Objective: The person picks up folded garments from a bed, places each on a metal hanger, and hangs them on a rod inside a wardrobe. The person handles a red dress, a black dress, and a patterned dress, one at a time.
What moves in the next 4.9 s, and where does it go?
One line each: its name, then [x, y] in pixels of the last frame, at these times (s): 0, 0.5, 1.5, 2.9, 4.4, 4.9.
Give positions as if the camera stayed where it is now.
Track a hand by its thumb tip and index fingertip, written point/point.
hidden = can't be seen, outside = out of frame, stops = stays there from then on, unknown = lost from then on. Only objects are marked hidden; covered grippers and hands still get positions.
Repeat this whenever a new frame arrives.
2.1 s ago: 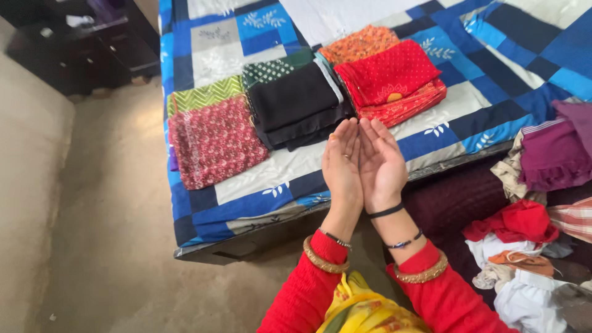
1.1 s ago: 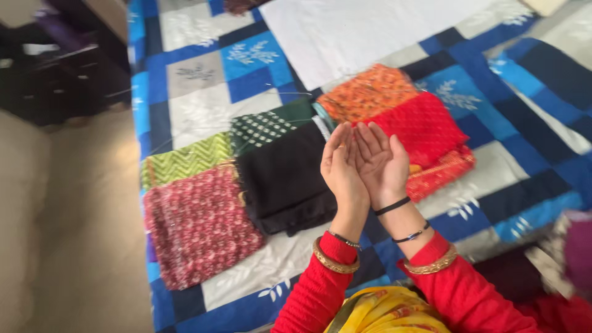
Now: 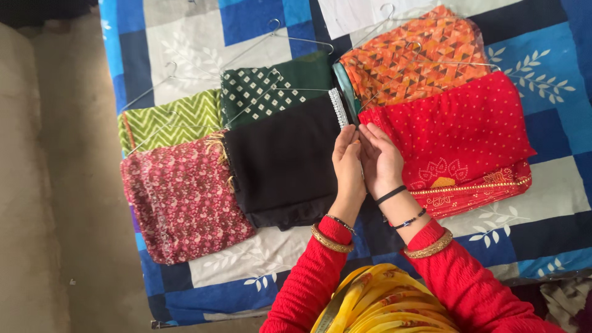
red dotted garment on a wire hanger: [449, 143] [449, 143] [459, 184] outside outside outside
left hand: [355, 143]/[351, 125] [383, 132]/[380, 117] [386, 172]/[398, 149] unknown
right hand: [375, 136]/[369, 122] [399, 103]/[398, 98] [493, 109]/[512, 92] unknown

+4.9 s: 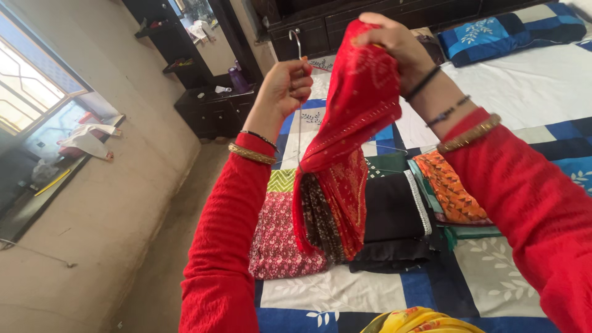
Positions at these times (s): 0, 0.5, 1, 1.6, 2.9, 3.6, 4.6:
red dotted garment on a wire hanger: [342, 153] [344, 146] [322, 180] [326, 183] [314, 174] [313, 179] [298, 193]
left hand: [305, 64]/[300, 66] [311, 74]/[309, 80] [303, 63]/[301, 68] [284, 67]/[282, 73] [287, 70]/[285, 71] [291, 72]/[284, 73] [281, 89]/[279, 87]
right hand: [362, 41]/[361, 28] outside [391, 174]/[389, 161] [346, 124]/[336, 130] [366, 131]/[363, 106] [358, 112]/[359, 95] [312, 160]/[304, 156]

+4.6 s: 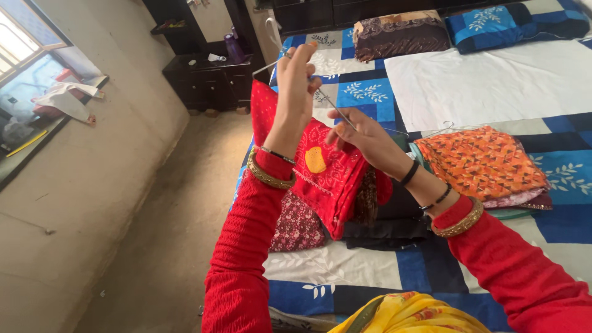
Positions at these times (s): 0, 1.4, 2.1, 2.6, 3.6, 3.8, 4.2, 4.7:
red dotted garment on a wire hanger: [319, 162] outside hidden hidden hidden hidden hidden hidden
left hand: [311, 46]/[305, 46] outside unknown
right hand: [340, 126]/[329, 123] outside unknown

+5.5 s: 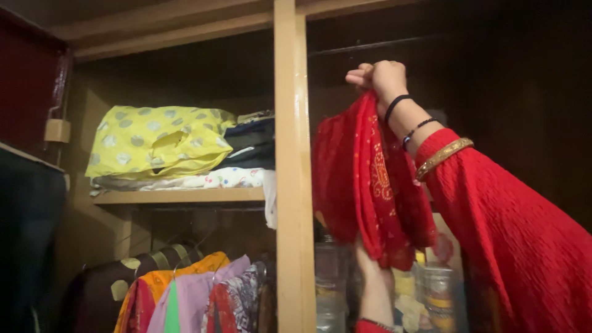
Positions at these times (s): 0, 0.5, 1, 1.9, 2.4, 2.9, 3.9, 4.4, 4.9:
red dotted garment on a wire hanger: [368, 180] [353, 162] [335, 157] [349, 178] [363, 195] [362, 194] [415, 175] [483, 176] [491, 193]
silver metal wardrobe rod: [388, 43] [388, 43] [388, 43] [358, 107] [346, 132] [337, 124] [346, 160] [350, 176] [367, 170]
left hand: [359, 231]/[368, 223] [355, 204]/[344, 204] [369, 199]/[342, 191] [394, 232]/[376, 229] [403, 238]/[392, 234] [400, 239]/[392, 234] [366, 225]/[369, 223] [355, 208]/[357, 209] [383, 186]/[383, 183]
right hand: [372, 74]/[360, 68] [346, 63]/[340, 61] [327, 69]/[329, 65] [365, 106]/[358, 104] [391, 125]/[384, 119] [392, 117]/[384, 110] [484, 71]/[472, 66] [537, 48]/[529, 57] [534, 80]/[519, 75]

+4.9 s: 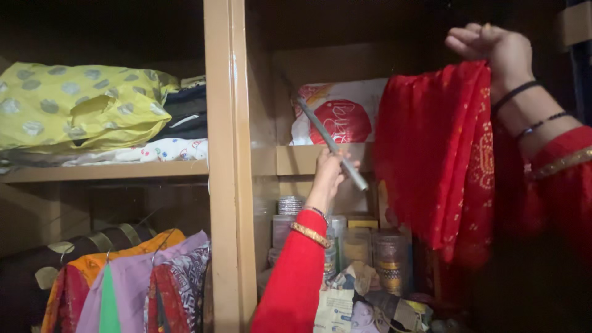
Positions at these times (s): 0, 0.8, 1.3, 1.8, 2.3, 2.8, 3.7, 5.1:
red dotted garment on a wire hanger: [439, 157] [416, 204] [426, 213] [532, 322] hidden hidden hidden hidden
silver metal wardrobe rod: [326, 137] [349, 106] [375, 130] [432, 181] outside hidden hidden hidden
left hand: [339, 153]/[339, 150] [369, 101]/[373, 102] [387, 138]/[386, 135] [466, 207]/[463, 189] unknown
right hand: [487, 38]/[474, 32] [456, 90]/[441, 84] [456, 102]/[446, 96] [560, 118]/[527, 105] unknown

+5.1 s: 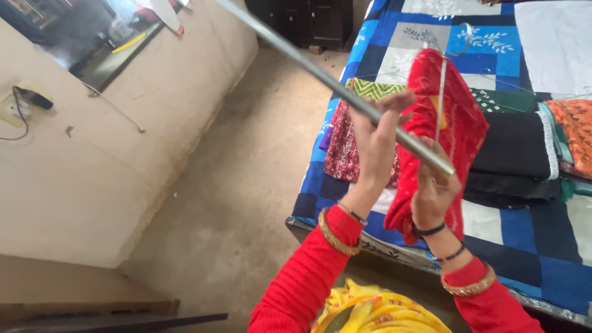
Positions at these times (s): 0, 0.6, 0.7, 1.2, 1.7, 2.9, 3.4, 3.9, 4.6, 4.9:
red dotted garment on a wire hanger: [439, 134] [329, 126] [336, 133] [385, 142] [398, 155] hidden hidden hidden hidden hidden
silver metal wardrobe rod: [333, 85] [357, 87] [357, 94] [420, 103] [364, 119] outside hidden hidden hidden hidden
left hand: [391, 109]/[377, 101] [380, 98]/[369, 88] [380, 104]/[369, 96] [445, 121]/[442, 119] [388, 135]/[381, 129] outside unknown
right hand: [421, 159]/[423, 142] [381, 142]/[377, 129] [382, 147]/[377, 137] [444, 152]/[443, 145] [438, 134]/[453, 123] outside unknown

